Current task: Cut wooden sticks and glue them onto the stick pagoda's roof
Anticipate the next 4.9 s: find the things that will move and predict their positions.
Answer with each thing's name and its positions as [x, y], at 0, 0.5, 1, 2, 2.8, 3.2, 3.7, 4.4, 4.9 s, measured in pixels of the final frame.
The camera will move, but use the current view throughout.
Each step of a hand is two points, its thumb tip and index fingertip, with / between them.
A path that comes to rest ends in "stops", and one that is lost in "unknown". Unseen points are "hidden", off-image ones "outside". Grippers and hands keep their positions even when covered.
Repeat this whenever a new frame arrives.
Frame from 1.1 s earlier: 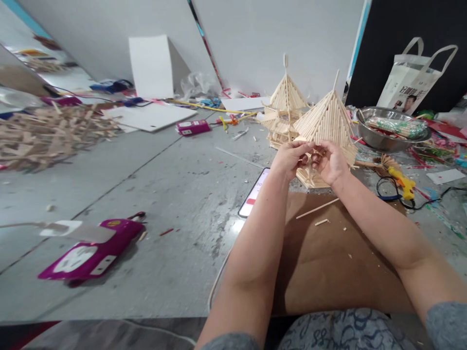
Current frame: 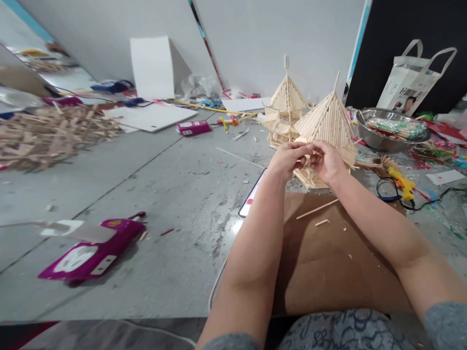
yellow hot glue gun: [402, 180] [402, 180] [402, 180] [417, 169] [369, 141] [355, 144] stops
left hand: [316, 148]/[312, 150] [316, 150]/[315, 150] [318, 155]/[313, 156] [315, 159]/[311, 160] [316, 150]/[311, 155] stops
right hand: [313, 141]/[313, 147] [311, 142]/[312, 149] [314, 147]/[314, 151] [413, 180]/[424, 174] [360, 160]/[364, 163] [348, 158]/[360, 170] [349, 158]/[358, 171] [349, 159]/[361, 172] [349, 160]/[363, 172]

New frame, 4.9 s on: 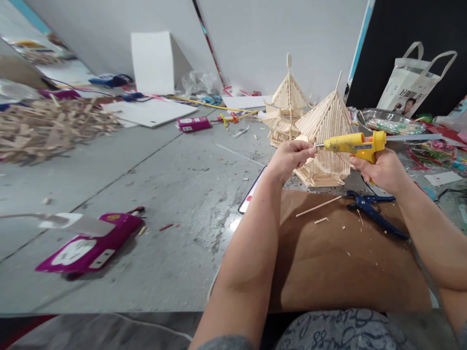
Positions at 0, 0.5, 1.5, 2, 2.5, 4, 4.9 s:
yellow hot glue gun: [358, 145] [349, 139] [353, 137] [415, 152] [399, 176] [405, 179] [405, 179]
right hand: [349, 159]/[363, 171] [342, 154]/[347, 153] [346, 152]/[349, 148] [411, 151]/[410, 162] [404, 174]/[420, 186] [354, 163]/[352, 163] [351, 166]/[348, 166]

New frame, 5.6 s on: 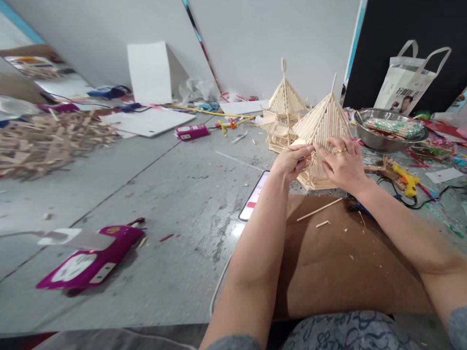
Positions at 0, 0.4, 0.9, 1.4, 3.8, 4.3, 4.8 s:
left hand: [316, 147]/[311, 151] [316, 147]/[312, 151] [314, 149]/[314, 150] [314, 149]/[314, 149] [312, 193]/[313, 187] [316, 191]/[311, 184] [315, 183]/[310, 181]
right hand: [323, 161]/[314, 145] [324, 160]/[312, 144] [324, 160]/[312, 144] [324, 160]/[312, 144] [341, 149]/[339, 144] [344, 142]/[341, 138] [347, 141]/[348, 139]

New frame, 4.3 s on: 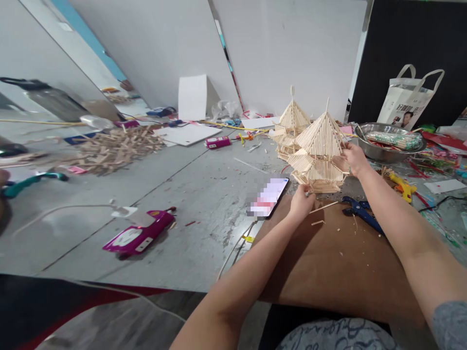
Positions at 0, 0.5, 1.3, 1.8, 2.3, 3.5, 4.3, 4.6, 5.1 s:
left hand: [314, 195]/[311, 188] [313, 187]/[309, 186] [301, 176]/[302, 178] [301, 171]/[300, 169] unknown
right hand: [339, 151]/[336, 148] [340, 150]/[340, 148] [333, 158]/[338, 155] [324, 163]/[328, 156] [334, 176]/[330, 170] [339, 170]/[337, 166] [350, 170]/[347, 165] [351, 177]/[346, 173] [347, 181]/[341, 174]

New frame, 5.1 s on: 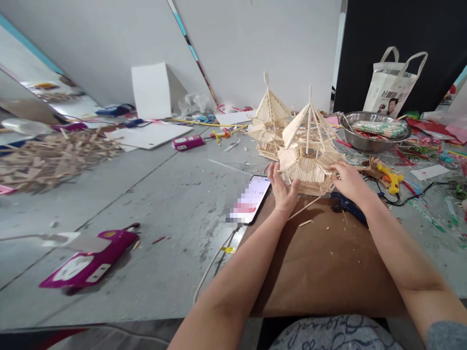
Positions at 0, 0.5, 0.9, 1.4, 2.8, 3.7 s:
long thin wooden stick: [303, 209] [303, 209] [303, 209] [295, 215] [303, 216] [300, 216]
right hand: [334, 177]/[327, 170] [333, 177]/[326, 169] [332, 178]/[327, 169] [315, 200]/[310, 197] [312, 219]/[311, 219] [308, 217]/[309, 219]

